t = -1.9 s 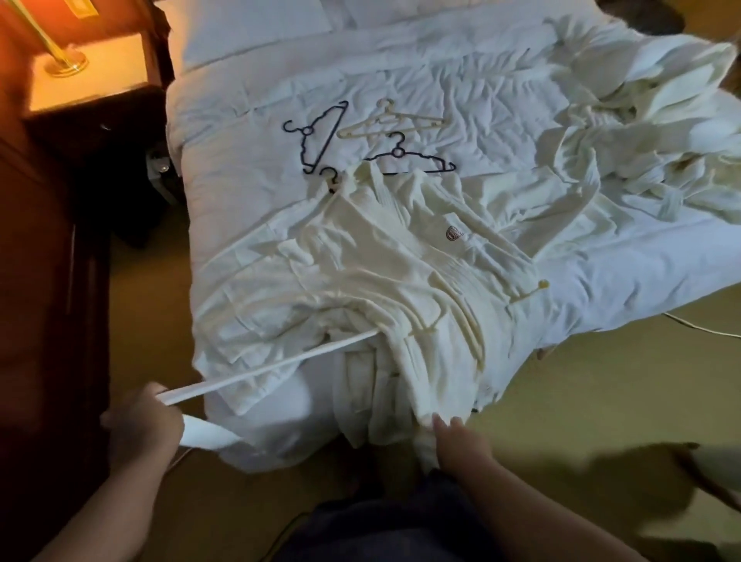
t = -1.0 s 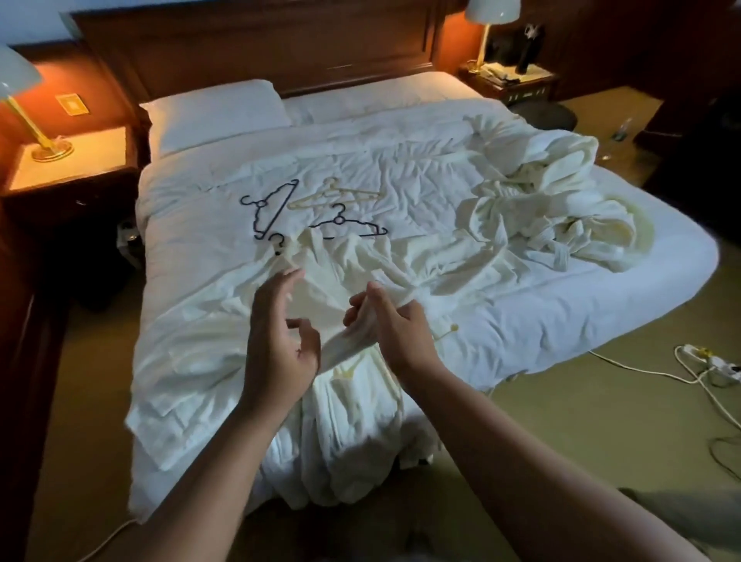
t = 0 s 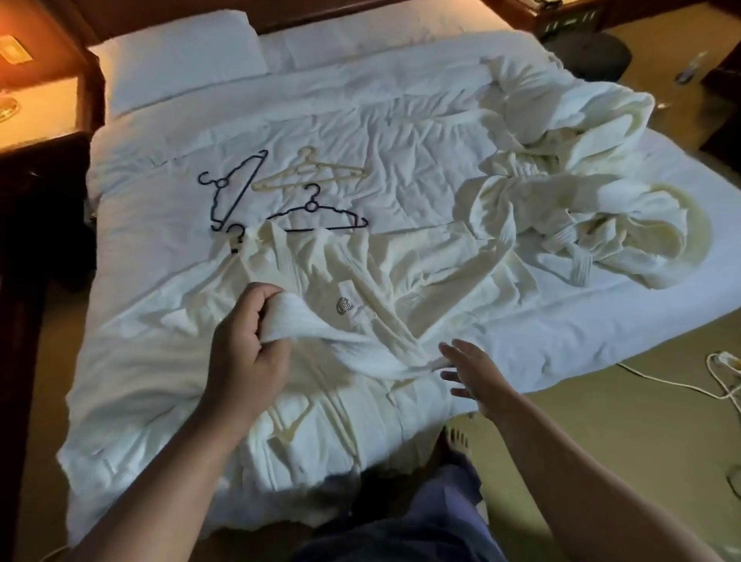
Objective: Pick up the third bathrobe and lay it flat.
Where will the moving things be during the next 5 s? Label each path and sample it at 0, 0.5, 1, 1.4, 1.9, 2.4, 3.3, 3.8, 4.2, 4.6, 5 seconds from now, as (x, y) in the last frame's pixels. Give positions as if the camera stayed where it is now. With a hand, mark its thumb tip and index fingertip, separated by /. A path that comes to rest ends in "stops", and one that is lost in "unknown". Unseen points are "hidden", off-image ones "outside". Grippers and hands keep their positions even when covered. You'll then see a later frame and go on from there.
white bathrobe belt: (342, 342) (300, 321) (413, 261) (519, 155) (486, 214) (519, 242) (213, 182) (180, 217) (203, 253) (196, 262) (211, 271)
left hand: (279, 324)/(290, 305) (273, 296)/(282, 268) (365, 246)/(372, 213) (351, 115)/(345, 69) outside (447, 179)/(447, 171) outside (132, 64)/(124, 26) (136, 204)/(184, 235) (97, 212)/(156, 227) (182, 246)/(202, 252)
right hand: (439, 345)/(450, 341) (416, 317)/(415, 318) (475, 246)/(466, 243) (526, 19)/(516, 13) (407, 129)/(404, 127) (595, 171)/(617, 167) (319, 64)/(307, 89) (187, 180)/(209, 205) (180, 187)/(218, 233) (185, 180)/(216, 204) (212, 225)/(234, 213)

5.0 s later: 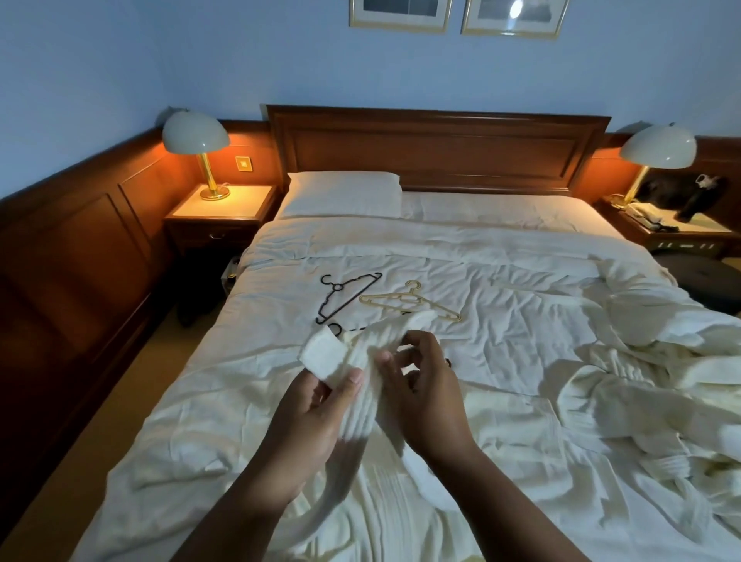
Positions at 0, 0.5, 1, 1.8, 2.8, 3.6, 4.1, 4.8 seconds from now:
white bathrobe belt: (365, 388) (344, 420) (356, 456) (343, 484) (365, 521) (360, 524) (388, 527) (405, 539)
left hand: (360, 366)/(362, 370) (335, 369)/(338, 401) (353, 404)/(361, 423) (261, 394)/(263, 414) (317, 521)/(295, 516) (192, 547)/outside outside outside
right hand: (379, 354)/(394, 349) (356, 462)/(374, 416) (384, 452)/(377, 468) (481, 438)/(470, 442) (416, 529)/(445, 542) (569, 516)/(576, 545) outside outside

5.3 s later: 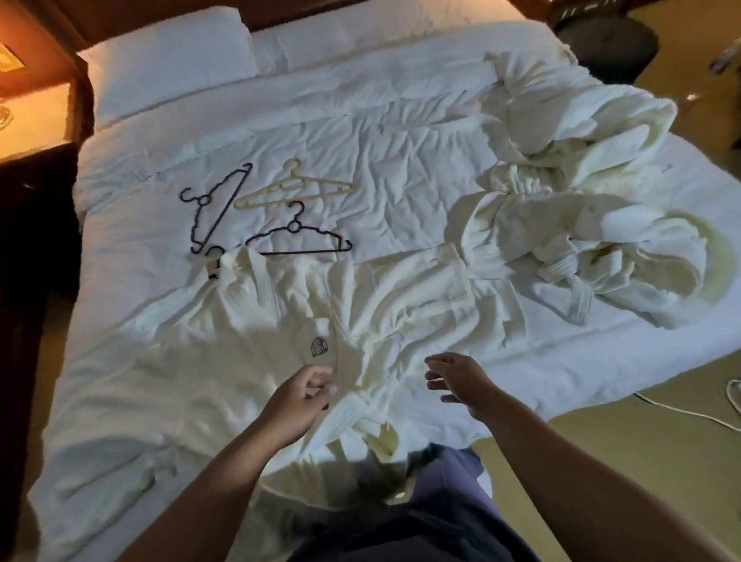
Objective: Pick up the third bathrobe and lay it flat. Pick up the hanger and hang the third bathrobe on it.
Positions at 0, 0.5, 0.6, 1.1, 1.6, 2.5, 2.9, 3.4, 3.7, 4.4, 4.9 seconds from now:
white bathrobe with chest logo: (284, 359) (281, 353) (280, 359) (294, 356) (305, 370) stops
dark brown plastic hanger: (298, 239) (298, 239) (298, 239) (298, 239) (298, 239) (332, 208) (331, 261) (328, 397) (341, 457) (291, 460) (188, 382)
left hand: (333, 385)/(334, 372) (376, 321)/(376, 318) (376, 316)/(377, 313) (373, 300)/(372, 302) (334, 295)/(333, 295) (242, 363)/(246, 355) (250, 360)/(214, 311) (244, 445)/(253, 464) (254, 533)/(255, 542) outside/(196, 519) (98, 470)/(77, 393)
right hand: (429, 363)/(426, 367) (463, 291)/(461, 293) (457, 287)/(457, 291) (503, 285)/(508, 302) (429, 278)/(430, 264) (374, 232)/(366, 233) (381, 234)/(361, 234) (438, 333)/(424, 363) (457, 402)/(443, 391) (364, 507)/(360, 402) (221, 417)/(246, 339)

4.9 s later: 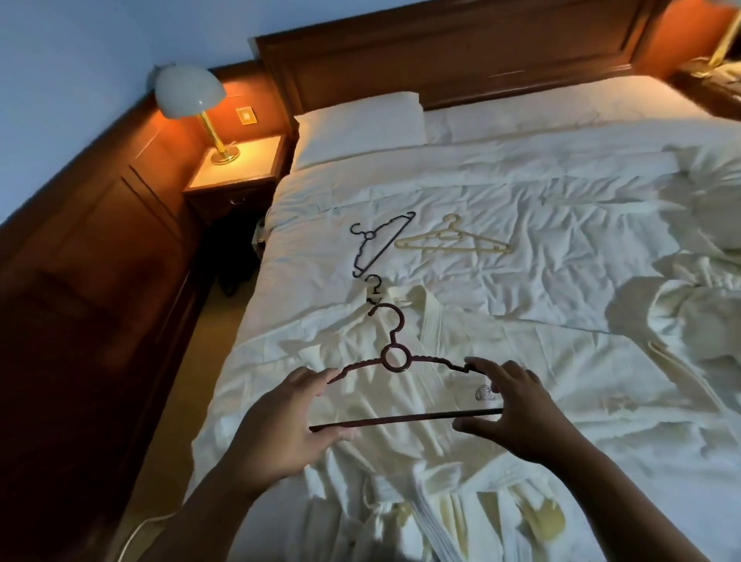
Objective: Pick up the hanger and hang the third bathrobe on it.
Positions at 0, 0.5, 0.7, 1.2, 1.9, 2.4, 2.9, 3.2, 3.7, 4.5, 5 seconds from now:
white bathrobe with chest logo: (417, 406) (417, 406) (417, 406) (417, 406) (417, 406) (435, 417) (429, 418) (428, 402) (428, 408) (428, 403) (425, 394)
dark brown plastic hanger: (399, 386) (425, 365) (407, 329) (350, 316) (403, 302) (405, 296) (407, 309) (407, 313) (414, 334) (414, 337) (414, 316)
left hand: (358, 436)/(343, 365) (390, 402)/(380, 353) (376, 373)/(363, 328) (327, 360)/(317, 328) (378, 323)/(379, 300) (374, 332)/(388, 328) (346, 340)/(357, 336) (358, 319)/(366, 318) (392, 319)/(397, 320) stops
right hand: (458, 427)/(464, 362) (475, 402)/(496, 361) (469, 377)/(504, 315) (437, 346)/(439, 319) (418, 325)/(408, 289) (414, 314)/(399, 284) (422, 323)/(402, 295) (423, 329)/(404, 303) (423, 359)/(408, 332) (416, 357)/(410, 326) (411, 327)/(408, 299)

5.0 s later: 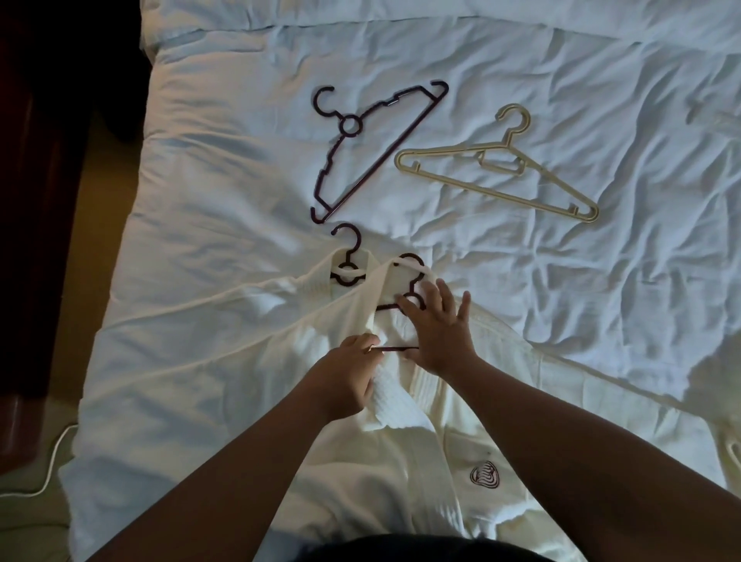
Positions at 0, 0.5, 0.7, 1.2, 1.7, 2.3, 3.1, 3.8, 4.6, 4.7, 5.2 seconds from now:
white bathrobe with chest logo: (399, 446) (400, 439) (400, 439) (400, 439) (400, 439) (401, 503) (415, 531) outside (377, 489) (374, 491) (374, 447)
dark brown plastic hanger: (405, 319) (416, 290) (413, 299) stops
left hand: (367, 374)/(375, 362) (371, 389)/(390, 336) (350, 401)/(372, 363) (317, 454)/(327, 416) outside/(271, 549) outside outside outside outside/(240, 561) outside (151, 552)/(161, 526)
right hand: (398, 354)/(402, 297) (404, 327)/(434, 280) (426, 355)/(430, 323) (441, 412)/(436, 373) (439, 539)/(447, 486) outside outside outside outside outside outside

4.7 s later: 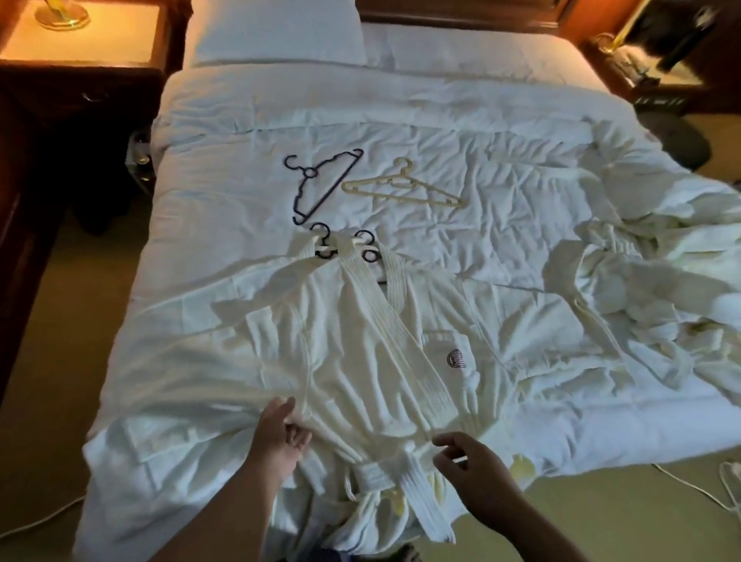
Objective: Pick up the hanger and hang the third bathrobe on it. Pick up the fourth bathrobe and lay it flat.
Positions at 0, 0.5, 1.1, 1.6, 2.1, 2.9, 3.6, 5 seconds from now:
white bathrobe with chest logo: (376, 382) (368, 377) (357, 349) stops
crumpled white bathrobe: (660, 295) (660, 295) (660, 295) (660, 295) (660, 295) (645, 324) (642, 329) outside
left hand: (302, 408)/(295, 412) (224, 408)/(219, 415) (543, 531)/(539, 513) outside (635, 414)/(636, 411) (621, 270)/(616, 271) (615, 270)/(602, 287) outside
right hand: (435, 456)/(431, 446) (405, 445)/(403, 430) outside outside outside outside/(736, 366) (729, 380)/(722, 376) outside

